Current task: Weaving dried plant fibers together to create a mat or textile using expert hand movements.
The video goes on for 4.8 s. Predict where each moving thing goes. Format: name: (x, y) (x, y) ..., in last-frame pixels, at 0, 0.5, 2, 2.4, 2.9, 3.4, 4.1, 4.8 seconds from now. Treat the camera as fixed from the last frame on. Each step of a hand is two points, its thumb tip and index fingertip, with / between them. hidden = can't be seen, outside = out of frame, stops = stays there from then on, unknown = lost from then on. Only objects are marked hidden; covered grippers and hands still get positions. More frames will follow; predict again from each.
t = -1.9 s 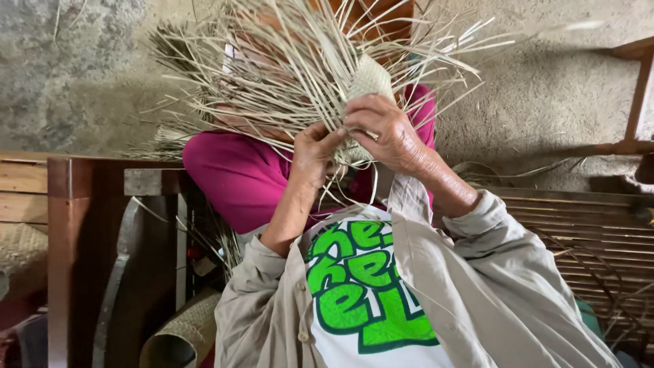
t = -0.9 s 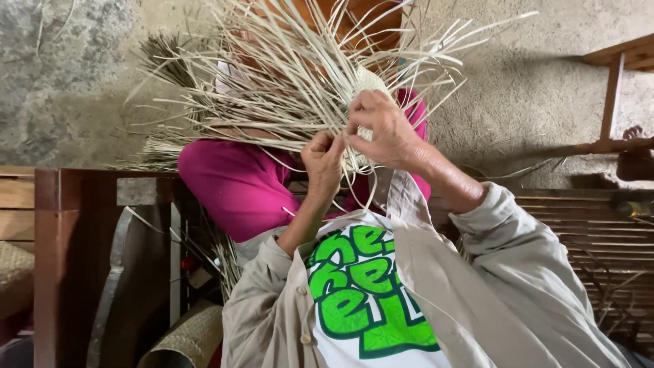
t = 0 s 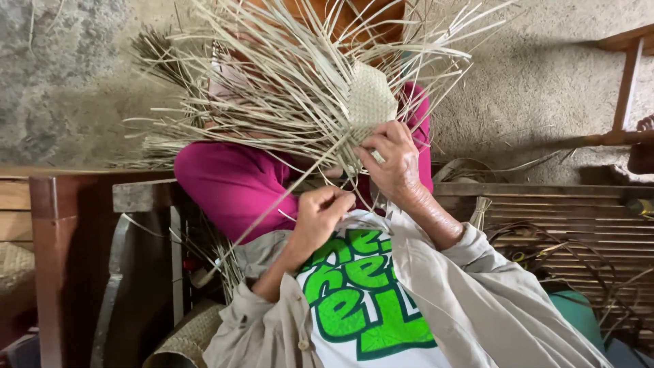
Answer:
left hand: (355, 197)/(351, 205) (344, 157)/(342, 154) (344, 141)/(347, 140) (352, 143)/(351, 141) (354, 142)/(354, 139) (356, 139)/(352, 139) (355, 139)/(354, 143) (366, 144)/(363, 146)
right hand: (355, 148)/(365, 147) (358, 148)/(367, 151) (339, 157)/(348, 155) (365, 159)/(360, 156) (366, 159)/(368, 156) (347, 143)/(329, 133) (378, 156)/(370, 151) (359, 142)/(346, 139)

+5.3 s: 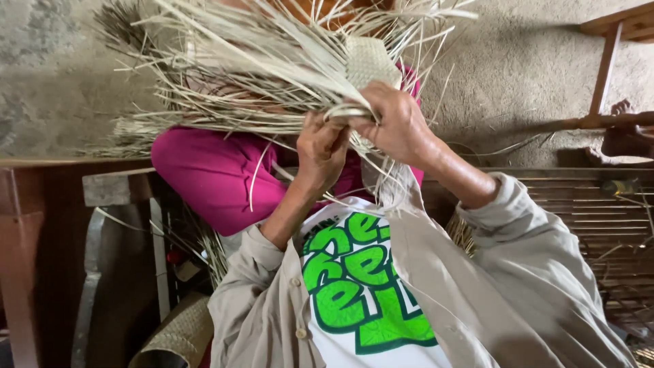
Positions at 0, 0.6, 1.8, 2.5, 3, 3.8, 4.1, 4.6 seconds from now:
partly woven straw piece with loose strands: (358, 72) (356, 92) (349, 77) (323, 88) (316, 99) (333, 99) (323, 107) (322, 107)
left hand: (352, 125)/(352, 122) (352, 130)/(341, 140) (349, 129)/(346, 126) (311, 123)/(314, 129) (311, 126)/(307, 135) (325, 125)/(322, 119) (235, 77)/(234, 79) (247, 133)/(252, 137)
right hand: (354, 126)/(358, 117) (359, 151)/(368, 142) (356, 130)/(367, 121) (319, 160)/(332, 147) (434, 79)/(466, 75) (347, 167)/(350, 166) (353, 165)/(360, 168) (346, 165)/(350, 169)

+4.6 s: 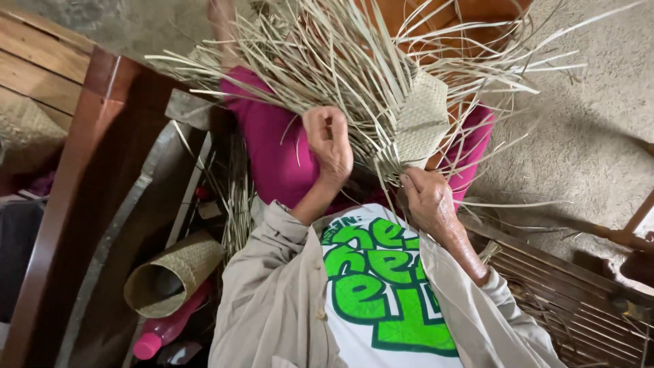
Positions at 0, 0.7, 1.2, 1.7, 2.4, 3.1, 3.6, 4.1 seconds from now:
left hand: (338, 113)/(339, 118) (372, 144)/(375, 139) (381, 143)/(376, 134) (393, 156)/(366, 145) (389, 159)/(365, 154) (387, 143)/(376, 149) (391, 142)/(382, 155) (397, 140)/(384, 144)
right hand: (403, 178)/(405, 183) (400, 175)/(400, 175) (400, 172)/(399, 170) (396, 180)/(393, 185) (402, 173)/(399, 183) (398, 170)/(395, 180) stops

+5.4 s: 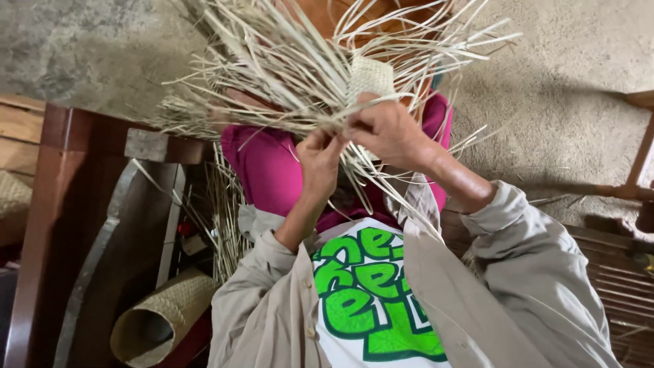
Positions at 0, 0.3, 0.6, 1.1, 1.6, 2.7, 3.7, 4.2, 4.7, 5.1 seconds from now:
partly woven straw piece with loose strands: (360, 87) (367, 97) (368, 80) (394, 93) (422, 91) (398, 82) (402, 96) (401, 96) (406, 96) (409, 90)
left hand: (351, 128)/(345, 136) (351, 119)/(344, 132) (349, 126)/(343, 133) (385, 165)/(382, 167) (404, 118)/(397, 126) (369, 141)/(366, 144) (372, 137)/(374, 136) (376, 135)/(376, 130) (386, 136)/(385, 132) (386, 139)/(384, 137)
right hand: (344, 137)/(347, 131) (298, 212)/(294, 209) (348, 133)/(347, 114) (416, 87)/(416, 66) (456, 90)/(446, 70) (361, 131)/(365, 130) (377, 164)/(381, 159) (398, 150)/(394, 145) (393, 149)/(397, 141) (395, 131)/(382, 133)

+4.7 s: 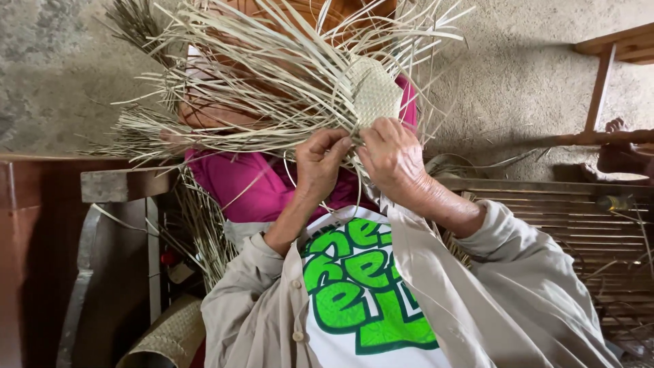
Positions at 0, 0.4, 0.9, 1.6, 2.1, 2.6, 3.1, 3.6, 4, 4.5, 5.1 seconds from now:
partly woven straw piece with loose strands: (364, 96) (365, 93) (365, 86) (369, 98) (367, 94) (366, 87) (368, 93) (365, 94) (367, 88) (358, 81) (358, 99)
left hand: (351, 139)/(350, 136) (352, 142)/(350, 141) (350, 138)/(351, 133) (359, 138)/(357, 141) (359, 140)/(355, 143) (351, 136)/(356, 133) (353, 133)/(357, 134) (360, 134)/(358, 132) (365, 137)/(366, 132) (362, 129)/(358, 123) (349, 124)/(345, 126)
right hand: (361, 149)/(364, 141) (358, 137)/(346, 140) (349, 142)/(351, 130) (389, 154)/(386, 167) (364, 144)/(371, 158) (358, 137)/(363, 132) (363, 153)/(365, 145) (373, 152)/(379, 152) (355, 132)/(353, 142) (354, 121)/(351, 118) (395, 191)/(374, 179)

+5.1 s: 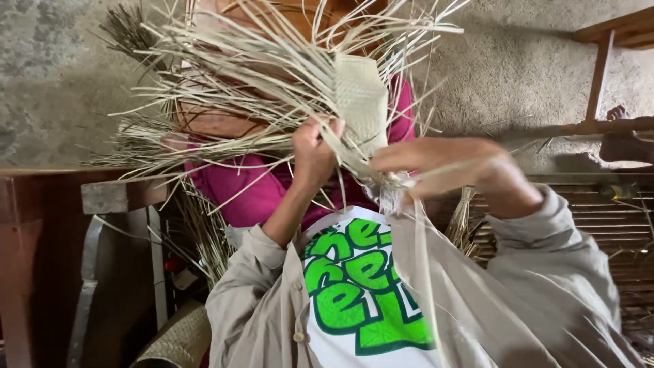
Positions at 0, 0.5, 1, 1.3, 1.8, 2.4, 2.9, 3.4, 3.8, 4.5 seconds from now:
partly woven straw piece with loose strands: (352, 100) (361, 98) (360, 97) (360, 99) (355, 99) (351, 96) (339, 86) (344, 83) (346, 87) (339, 92)
left hand: (343, 125)/(340, 127) (359, 130)/(345, 128) (357, 130)/(347, 128) (359, 132)/(348, 126) (234, 64)/(239, 62) (349, 121)/(348, 124) (337, 116)/(328, 120) (335, 121)/(334, 130) (331, 121)/(332, 135) (315, 142)/(319, 154)
right hand: (390, 192)/(370, 179) (354, 155)/(366, 178) (391, 117)/(380, 144) (365, 171)/(382, 177) (358, 158)/(378, 171) (352, 155)/(363, 169) (337, 126)/(329, 118) (336, 128)/(341, 124) (330, 134)/(338, 132) (334, 110)/(343, 76)

